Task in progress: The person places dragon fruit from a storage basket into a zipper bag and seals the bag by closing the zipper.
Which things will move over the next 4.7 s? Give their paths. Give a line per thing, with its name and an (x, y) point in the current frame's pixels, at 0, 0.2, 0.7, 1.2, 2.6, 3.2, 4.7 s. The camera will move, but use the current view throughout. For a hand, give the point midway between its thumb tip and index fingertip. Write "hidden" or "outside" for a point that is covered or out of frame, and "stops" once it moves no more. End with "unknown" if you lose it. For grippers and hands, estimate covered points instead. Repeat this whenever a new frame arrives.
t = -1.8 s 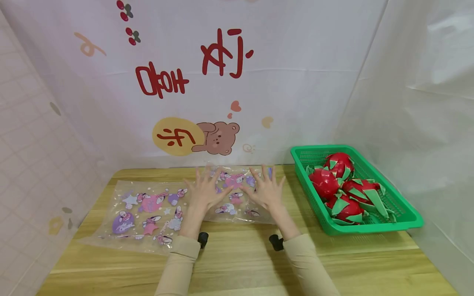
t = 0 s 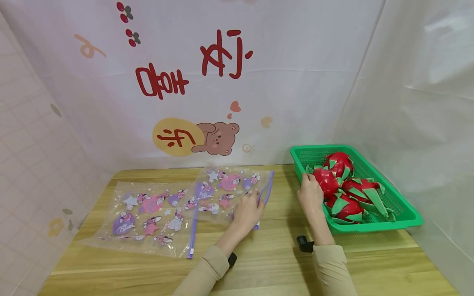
left hand: (261, 198) (260, 197) (258, 196) (247, 194) (234, 187) (231, 194) (229, 185)
right hand: (305, 180) (296, 182) (271, 194) (268, 198) (257, 201) (257, 208) (276, 189)

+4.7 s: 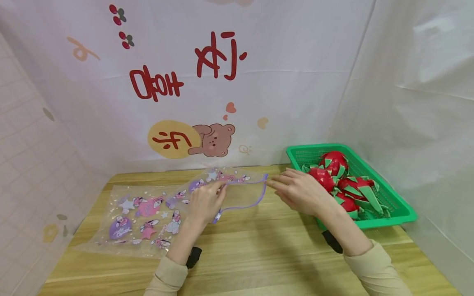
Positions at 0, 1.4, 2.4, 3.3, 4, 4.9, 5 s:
clear printed zipper bag with purple seal: (231, 189) (231, 189) (229, 190) (228, 189) (226, 189) (218, 181) (217, 180)
red dragon fruit with green leaves: (321, 178) (315, 179) (315, 159) (290, 166) (275, 187) (265, 206) (264, 205)
right hand: (272, 189) (313, 179) (312, 156) (291, 173) (277, 199) (267, 219) (266, 216)

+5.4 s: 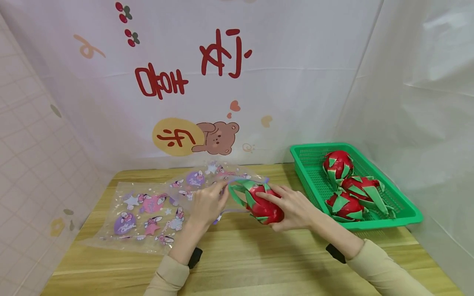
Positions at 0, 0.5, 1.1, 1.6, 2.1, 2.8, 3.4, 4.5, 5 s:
clear printed zipper bag with purple seal: (217, 178) (220, 183) (220, 185) (221, 187) (219, 190) (212, 187) (206, 189) stops
red dragon fruit with green leaves: (263, 203) (263, 198) (257, 193) (258, 191) (257, 190) (247, 203) (236, 209) stops
left hand: (227, 187) (233, 196) (236, 196) (236, 206) (239, 214) (234, 206) (225, 206) (224, 208) (222, 218)
right hand: (264, 210) (261, 197) (258, 187) (259, 184) (257, 183) (244, 202) (232, 219) stops

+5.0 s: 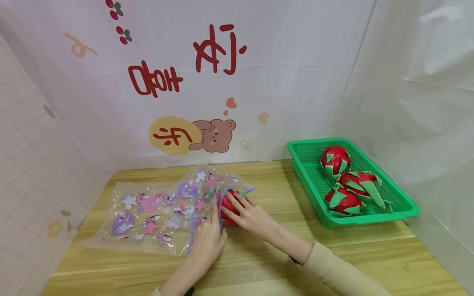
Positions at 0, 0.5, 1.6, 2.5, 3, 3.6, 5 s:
red dragon fruit with green leaves: (231, 207) (230, 204) (227, 196) (223, 206) (223, 206) (223, 206) (219, 206)
left hand: (219, 217) (216, 219) (215, 213) (210, 217) (211, 217) (209, 216) (207, 215)
right hand: (230, 219) (230, 213) (226, 199) (234, 202) (239, 203) (243, 203) (220, 217)

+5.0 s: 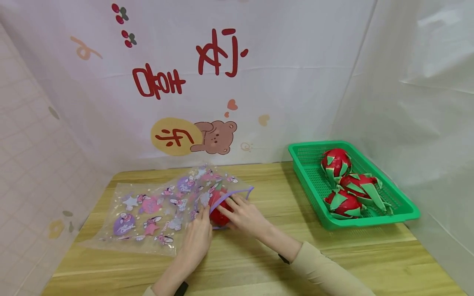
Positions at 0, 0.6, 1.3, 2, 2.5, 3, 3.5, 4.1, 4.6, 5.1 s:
clear printed zipper bag with purple seal: (202, 189) (203, 187) (204, 186) (204, 186) (204, 184) (204, 184) (203, 183) (204, 181) stops
red dragon fruit with green leaves: (220, 207) (222, 202) (224, 198) (224, 194) (221, 191) (221, 189) (220, 187) (219, 185) (218, 185) (215, 183)
left hand: (208, 215) (207, 208) (209, 203) (210, 200) (211, 200) (209, 199) (210, 196) (211, 192) (210, 190) (211, 188)
right hand: (221, 218) (224, 212) (229, 205) (228, 205) (227, 203) (227, 206) (224, 205) (225, 202) (225, 201) (220, 199)

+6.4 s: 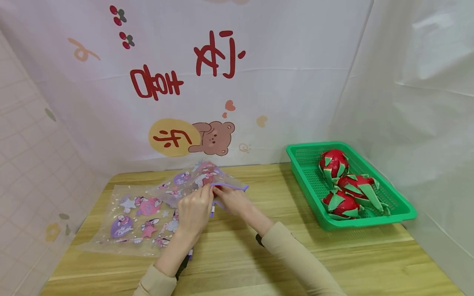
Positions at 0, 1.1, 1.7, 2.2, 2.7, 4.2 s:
red dragon fruit with green leaves: (341, 205) (341, 205) (341, 205) (341, 205) (339, 207) (302, 161)
right hand: (213, 196) (224, 200) (287, 181) (330, 197) (329, 196) (299, 165)

